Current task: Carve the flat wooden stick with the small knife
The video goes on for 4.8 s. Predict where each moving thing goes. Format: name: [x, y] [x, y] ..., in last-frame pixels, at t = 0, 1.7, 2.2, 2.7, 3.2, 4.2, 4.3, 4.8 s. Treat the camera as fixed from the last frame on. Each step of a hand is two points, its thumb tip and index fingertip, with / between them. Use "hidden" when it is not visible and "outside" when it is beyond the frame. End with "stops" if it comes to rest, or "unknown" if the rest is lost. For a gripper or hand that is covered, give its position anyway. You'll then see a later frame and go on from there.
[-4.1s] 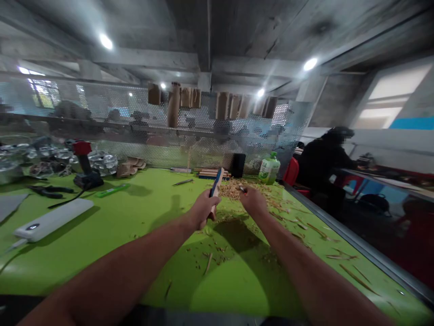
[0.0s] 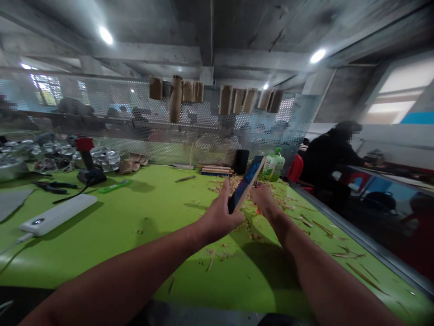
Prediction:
flat painted wooden stick: [244, 187] [243, 197] [221, 189] [228, 193] [226, 193] [223, 192] [223, 192] [226, 196]
small carving knife: hidden [267, 182] [229, 191] [239, 185] [260, 183] [229, 191] [229, 192] [234, 187]
left hand: [245, 214]/[226, 179] [245, 216]/[242, 200] [227, 201]/[225, 193] [234, 209]/[233, 194] unknown

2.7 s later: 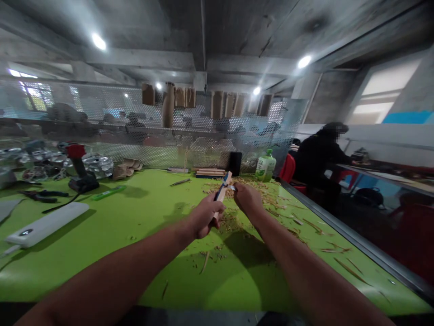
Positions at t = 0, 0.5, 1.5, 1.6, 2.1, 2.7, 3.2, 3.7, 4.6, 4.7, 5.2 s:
small carving knife: [233, 187] [252, 185] [223, 194] [222, 194] [228, 189] [232, 189] [231, 190] [221, 194] [220, 197] [220, 197] [231, 187]
right hand: [237, 190]/[235, 193] [250, 186]/[249, 187] [227, 197]/[225, 199] [227, 198]/[224, 200] [233, 193]/[231, 196] [237, 190]/[236, 192] [237, 192]/[234, 193] [226, 197]/[224, 199] [225, 199]/[224, 202] [224, 199]/[224, 202] [236, 190]/[234, 192]

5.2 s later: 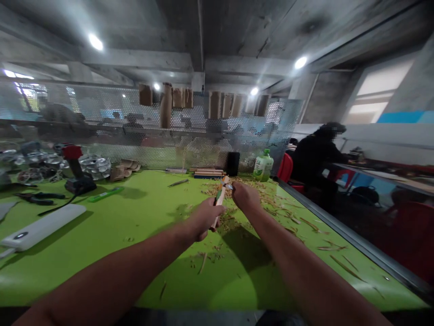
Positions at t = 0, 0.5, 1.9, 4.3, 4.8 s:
flat painted wooden stick: [220, 199] [218, 200] [243, 211] hidden hidden
small carving knife: [230, 187] [250, 183] [267, 182] [246, 187] [243, 188]
left hand: [225, 208]/[224, 206] [224, 207]/[223, 208] [245, 228]/[243, 222] unknown
right hand: [234, 189]/[233, 192] [249, 184]/[248, 186] [263, 185]/[263, 188] [244, 186]/[243, 187] [239, 187]/[240, 188]

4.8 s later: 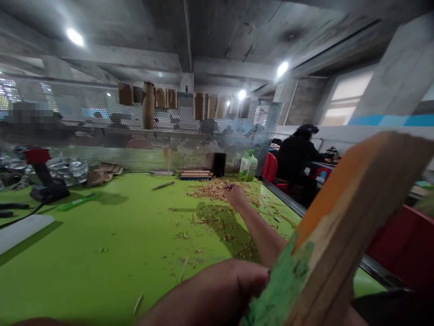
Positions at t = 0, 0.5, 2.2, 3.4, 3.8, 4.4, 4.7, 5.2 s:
flat painted wooden stick: hidden [218, 187] [208, 201] [207, 203] [224, 213] [199, 196] [203, 199] [209, 206]
small carving knife: [228, 188] [229, 188] [237, 185] [221, 188] [215, 192] [205, 198] [212, 192] [220, 188]
right hand: [224, 188]/[225, 188] [225, 188]/[225, 190] [234, 188]/[236, 192] [224, 192]/[222, 194] unknown

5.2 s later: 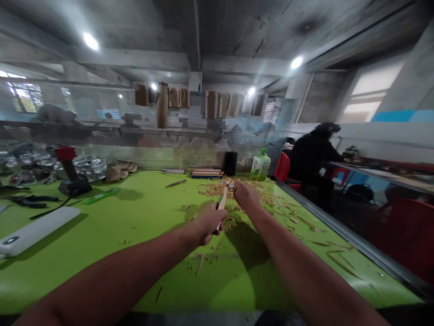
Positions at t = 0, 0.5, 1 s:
small carving knife: [231, 187] [251, 185] [230, 196]
left hand: [226, 215]/[225, 211] [224, 217]/[223, 209] [217, 217]/[219, 212]
right hand: [234, 188]/[233, 191] [251, 184]/[251, 185] [233, 200]/[222, 193]

